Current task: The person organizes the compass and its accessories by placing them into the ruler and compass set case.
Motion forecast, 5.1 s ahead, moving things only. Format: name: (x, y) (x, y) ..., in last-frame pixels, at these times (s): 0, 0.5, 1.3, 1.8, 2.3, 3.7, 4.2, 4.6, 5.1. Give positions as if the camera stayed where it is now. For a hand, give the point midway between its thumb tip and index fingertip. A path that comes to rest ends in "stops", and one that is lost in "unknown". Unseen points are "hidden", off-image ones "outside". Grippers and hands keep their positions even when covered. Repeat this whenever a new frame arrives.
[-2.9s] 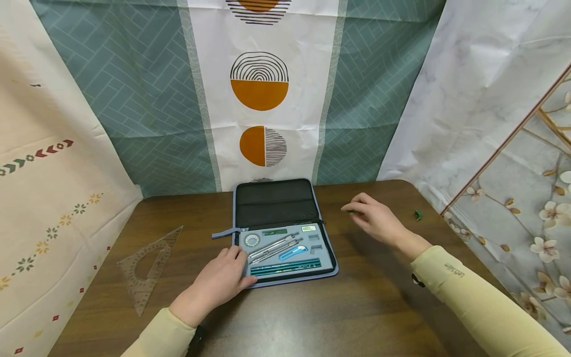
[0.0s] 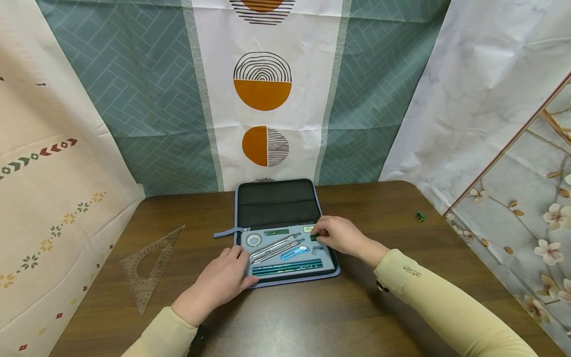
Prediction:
right hand: (313, 239) (313, 239) (313, 238) (314, 239) (315, 238) (364, 218) (388, 214) (400, 213) (408, 215)

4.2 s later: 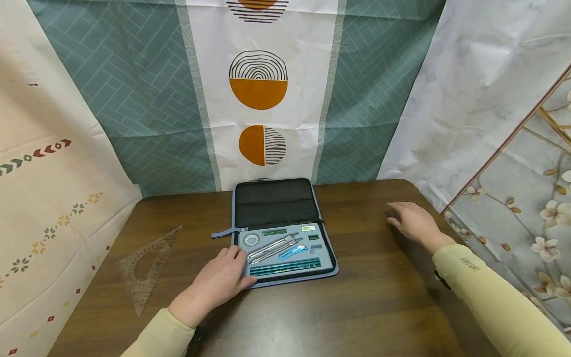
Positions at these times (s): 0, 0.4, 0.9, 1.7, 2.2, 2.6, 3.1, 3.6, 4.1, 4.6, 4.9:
right hand: (386, 213) (398, 211) (406, 213) (410, 217) (413, 219) (415, 220) (414, 220) (399, 217) (380, 214) (368, 215) (360, 218)

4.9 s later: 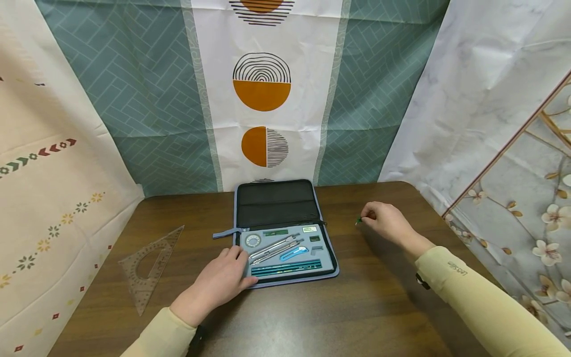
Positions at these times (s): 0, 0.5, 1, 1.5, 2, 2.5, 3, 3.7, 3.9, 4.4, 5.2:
green L-shaped compass attachment: (359, 220) (341, 229) (319, 241) (315, 248) stops
right hand: (362, 220) (344, 228) (323, 241) (318, 247) (317, 250) (317, 252) (318, 253) (319, 255) stops

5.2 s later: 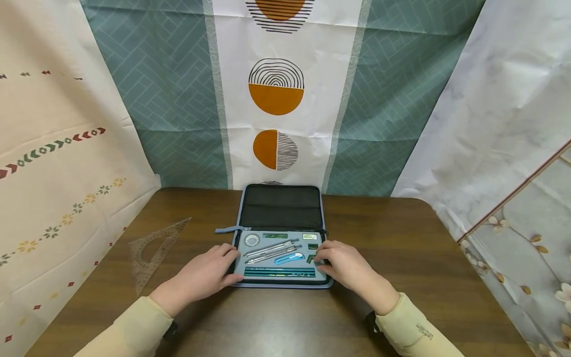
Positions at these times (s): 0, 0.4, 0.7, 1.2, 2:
left hand: (237, 267) (217, 257) (196, 251) (167, 248) (135, 249)

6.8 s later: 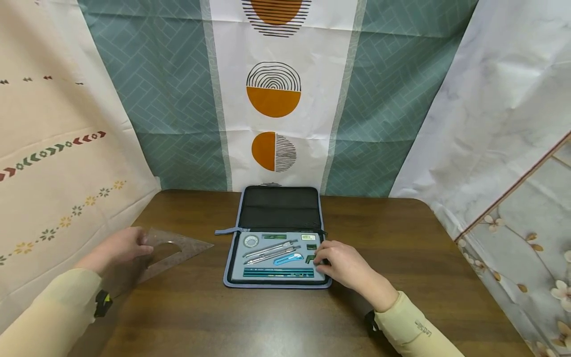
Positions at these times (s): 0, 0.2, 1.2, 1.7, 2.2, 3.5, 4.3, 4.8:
clear plastic triangle ruler: (166, 252) (168, 250) (180, 230) (194, 222) (200, 219) (255, 191) (281, 186) (282, 188)
left hand: (142, 248) (146, 246) (164, 220) (177, 212) (182, 207) (239, 182) (264, 176) (267, 179)
right hand: (314, 269) (313, 266) (321, 206) (319, 204) (317, 209) (319, 214) stops

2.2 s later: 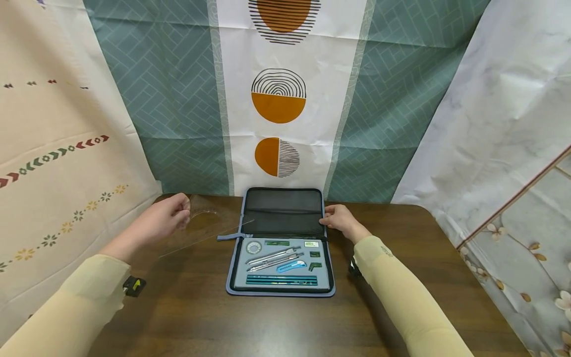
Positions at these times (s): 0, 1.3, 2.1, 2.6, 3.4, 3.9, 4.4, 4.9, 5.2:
clear plastic triangle ruler: (204, 226) (260, 198) (285, 193) (286, 194) (285, 202) (286, 207) (284, 214) stops
left hand: (186, 213) (243, 189) (269, 183) (271, 185) (274, 194) (276, 200) (273, 206) stops

